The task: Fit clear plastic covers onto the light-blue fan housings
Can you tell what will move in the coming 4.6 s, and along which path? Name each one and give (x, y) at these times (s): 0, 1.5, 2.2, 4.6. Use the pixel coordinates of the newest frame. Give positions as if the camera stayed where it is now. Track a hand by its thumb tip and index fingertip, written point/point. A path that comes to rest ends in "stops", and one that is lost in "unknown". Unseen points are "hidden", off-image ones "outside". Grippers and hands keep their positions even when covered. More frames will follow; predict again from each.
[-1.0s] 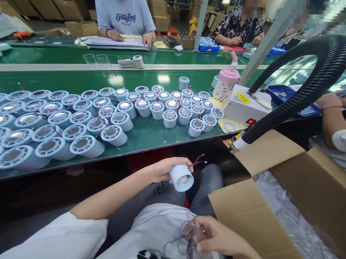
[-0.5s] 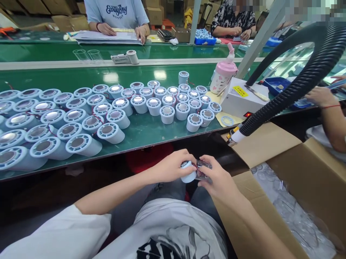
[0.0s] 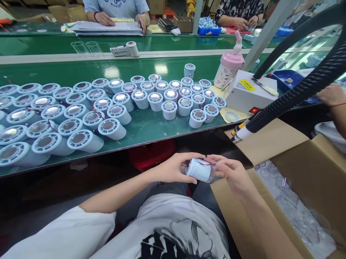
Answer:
light-blue fan housing: (169, 109) (169, 109) (169, 109) (172, 124)
left hand: (198, 186)/(205, 158) (198, 195)/(211, 162) (201, 190)/(208, 161) (174, 118)/(171, 119)
right hand: (213, 167)/(212, 170) (216, 166)/(210, 170) (215, 170)/(211, 169) (254, 166)/(247, 159)

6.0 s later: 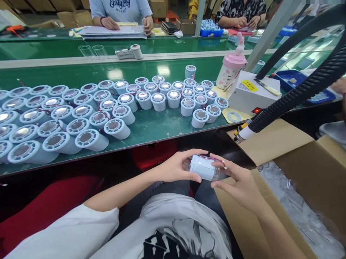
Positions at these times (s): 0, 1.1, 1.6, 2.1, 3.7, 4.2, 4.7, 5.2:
light-blue fan housing: (202, 167) (204, 173) (205, 174) (204, 172) hidden hidden hidden hidden
light-blue fan housing: (158, 101) (158, 101) (158, 101) (158, 101) (158, 101) (153, 102) (171, 131) (189, 168)
clear plastic cover: hidden hidden hidden hidden hidden hidden (232, 178) (208, 159)
left hand: (203, 183)/(209, 154) (199, 193)/(213, 160) (199, 193)/(215, 163) (202, 188)/(210, 160) unknown
right hand: (211, 183)/(211, 159) (217, 168)/(213, 166) (216, 159)/(205, 178) (218, 175)/(217, 161) unknown

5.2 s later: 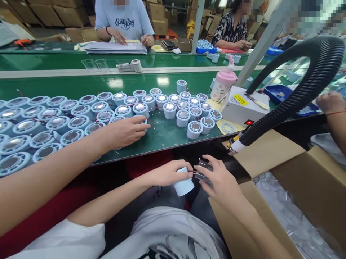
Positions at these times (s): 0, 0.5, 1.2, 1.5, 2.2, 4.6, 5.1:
light-blue fan housing: (183, 182) (190, 179) (196, 179) (196, 182) (197, 186) hidden hidden
clear plastic cover: (204, 171) (197, 181) (200, 181) (200, 183) (202, 187) hidden hidden
light-blue fan housing: (141, 111) (141, 111) (141, 111) (141, 111) (141, 111) (141, 111) (125, 123)
left hand: (192, 177)/(194, 177) (193, 199)/(200, 171) (193, 198)/(202, 165) (192, 202)/(203, 168) (191, 207)/(204, 171) (159, 85)/(150, 87) (137, 132)/(137, 116)
right hand: (206, 179)/(195, 169) (204, 173)/(207, 187) (206, 191)/(205, 176) (208, 189)/(205, 174) (210, 173)/(205, 182) unknown

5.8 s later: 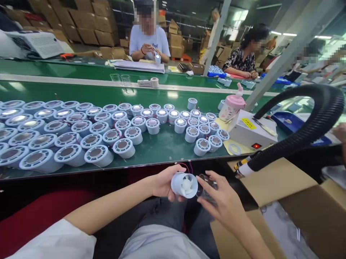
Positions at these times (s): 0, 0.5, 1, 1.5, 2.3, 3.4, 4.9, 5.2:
light-blue fan housing: (185, 185) (191, 191) (199, 191) (200, 201) (201, 204) (201, 202) hidden hidden
clear plastic cover: (207, 187) (201, 198) (203, 193) (205, 203) (206, 207) (206, 204) hidden hidden
left hand: (188, 168)/(189, 188) (199, 203)/(201, 185) (198, 209)/(204, 181) (196, 223)/(208, 186) (195, 227)/(211, 190) (198, 220)/(206, 185) unknown
right hand: (203, 196)/(196, 179) (202, 201)/(205, 208) (208, 208)/(206, 197) (209, 219)/(210, 197) (216, 197)/(209, 197) (210, 220)/(208, 201) unknown

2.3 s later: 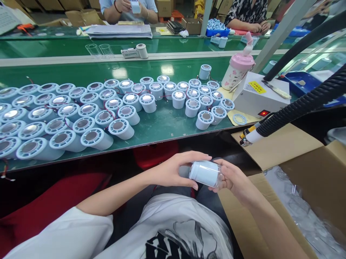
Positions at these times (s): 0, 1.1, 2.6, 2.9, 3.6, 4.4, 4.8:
light-blue fan housing: (148, 102) (148, 102) (148, 102) (140, 103) (168, 128) (184, 171) (186, 167)
right hand: (219, 165)/(211, 167) (213, 185)/(211, 169) unknown

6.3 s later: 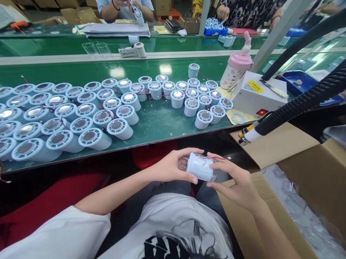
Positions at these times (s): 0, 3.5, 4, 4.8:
light-blue fan housing: (131, 101) (173, 169) (191, 162) (198, 168)
left hand: (199, 184)/(204, 152) (178, 150)/(179, 165) (199, 175)/(198, 154) (197, 183)/(201, 151)

